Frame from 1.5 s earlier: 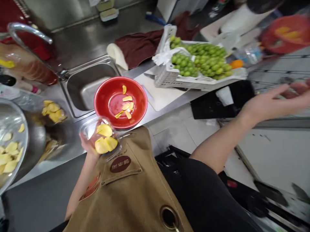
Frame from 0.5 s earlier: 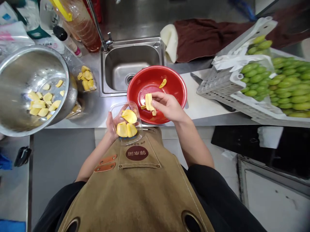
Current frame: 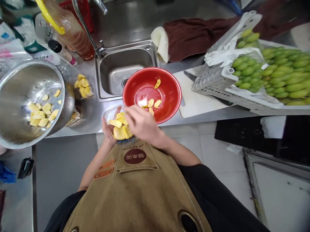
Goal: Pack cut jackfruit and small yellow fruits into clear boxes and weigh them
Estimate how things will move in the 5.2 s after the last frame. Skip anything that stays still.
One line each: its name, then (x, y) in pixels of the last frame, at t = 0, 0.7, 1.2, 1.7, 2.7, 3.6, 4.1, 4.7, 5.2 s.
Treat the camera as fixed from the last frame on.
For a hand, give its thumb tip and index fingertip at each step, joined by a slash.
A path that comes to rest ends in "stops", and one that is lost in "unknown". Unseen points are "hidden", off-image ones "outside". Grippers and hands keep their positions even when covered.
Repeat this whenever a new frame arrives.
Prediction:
clear plastic box of yellow fruit slices: (120, 126) (125, 126) (125, 126) (126, 125) (130, 124) (114, 125) (77, 143) (46, 139) (85, 93)
large steel bowl: (30, 103) (30, 103) (30, 103) (30, 103) (30, 103) (30, 103) (29, 73) (28, 54) (105, 46)
yellow fruit slice: (151, 103) (146, 103) (127, 120) hidden hidden hidden hidden hidden hidden
thin yellow fruit slice: hidden hidden hidden (156, 112) (132, 111) (109, 112) (67, 139) (37, 129) (75, 84)
left hand: (103, 112)/(120, 109) (108, 110)/(125, 106) (110, 112)/(126, 108) (111, 108)/(129, 106) (118, 108)/(134, 110) (96, 117)/(113, 110) (60, 150)/(69, 134) (22, 137)/(36, 119) (63, 91)/(77, 82)
right hand: (127, 110)/(121, 108) (149, 100)/(148, 99) (133, 116)/(126, 117) (156, 115)/(156, 110) (147, 107)/(140, 104) (135, 98)/(135, 96) unknown

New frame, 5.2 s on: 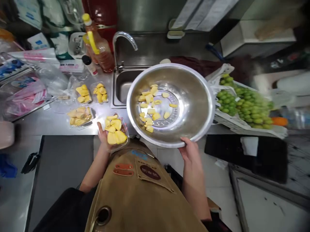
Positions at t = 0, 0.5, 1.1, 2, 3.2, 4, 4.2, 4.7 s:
clear plastic box of yellow fruit slices: (115, 131) (109, 128) (126, 119) (122, 121) (186, 150) outside outside outside
large steel bowl: (170, 105) (223, 120) stops
thin yellow fruit slice: (112, 117) (108, 111) (118, 103) (115, 106) hidden hidden hidden hidden
yellow fruit chunk: hidden hidden (146, 104) (113, 115) hidden hidden hidden hidden
left hand: (97, 120)/(115, 116) (91, 115)/(111, 107) (101, 110)/(117, 100) (103, 115)/(116, 104) (205, 140)/(208, 144) (206, 204)/(204, 203) (208, 209)/(205, 207) (204, 204)/(201, 200)
right hand: (178, 137)/(182, 137) (161, 115)/(157, 112) (147, 110)/(140, 103) (136, 91)/(132, 91) (200, 172)/(196, 168) outside outside outside

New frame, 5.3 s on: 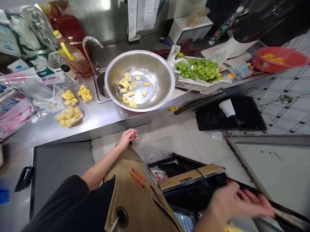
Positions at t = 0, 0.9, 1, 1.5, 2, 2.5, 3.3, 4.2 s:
yellow fruit wedge: hidden (139, 77) (146, 78) outside outside outside hidden hidden
left hand: (136, 130)/(136, 133) (111, 115)/(113, 119) (117, 116)/(118, 120) (160, 141)/(156, 138) outside outside (192, 230)/(183, 211) (162, 192)/(159, 186)
right hand: (236, 183)/(267, 186) (135, 78)/(139, 76) (144, 75)/(147, 73) outside outside outside outside outside

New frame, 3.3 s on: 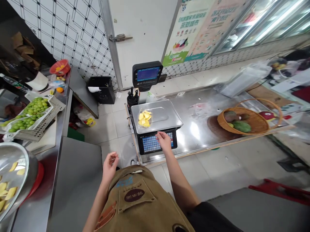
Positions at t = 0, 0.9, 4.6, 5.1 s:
clear plastic box of yellow fruit slices: (145, 119) (146, 121) outside outside
large steel bowl: (11, 182) (11, 182) outside outside
red plastic bowl: (38, 179) (38, 179) outside outside
left hand: (118, 157)/(117, 157) (103, 177)/(105, 177) outside outside
right hand: (155, 131)/(157, 133) (142, 129)/(145, 128) outside outside

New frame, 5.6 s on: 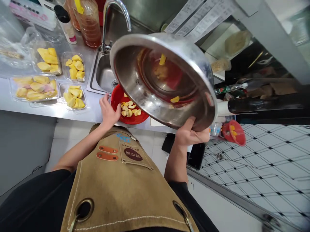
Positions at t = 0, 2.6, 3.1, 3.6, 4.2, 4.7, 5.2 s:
clear plastic box of yellow fruit slices: (74, 97) (74, 97) (74, 97) (72, 122) (7, 110) outside (25, 105)
large steel bowl: (164, 82) hidden hidden (156, 83) stops
red plastic bowl: (130, 105) (143, 118) stops
clear plastic lid: hidden hidden hidden hidden hidden (26, 110) (35, 107)
left hand: (123, 103)/(115, 94) (110, 126)/(108, 123) (85, 127)/(83, 126) (72, 134)/(81, 127) (19, 124)/(23, 120) outside (10, 100)/(14, 101)

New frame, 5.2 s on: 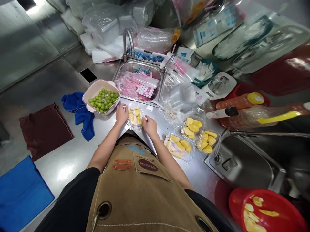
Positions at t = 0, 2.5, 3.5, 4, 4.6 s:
clear plastic box of yellow fruit slices: (135, 117) (145, 124) stops
clear plastic box of yellow fruit chunks: (192, 127) (192, 127) (192, 127) (192, 127) (223, 166)
clear plastic lid: (135, 116) (145, 124) stops
clear plastic lid: hidden hidden (192, 138) (194, 177) (168, 147)
left hand: (127, 107)/(127, 107) (159, 123)/(160, 122) (193, 139)/(195, 123) (202, 173)/(203, 161) (173, 143)/(172, 133)
right hand: (143, 118)/(144, 116) (194, 106)/(218, 100) (191, 143)/(198, 132) (215, 200)/(207, 188) (220, 167)/(216, 163)

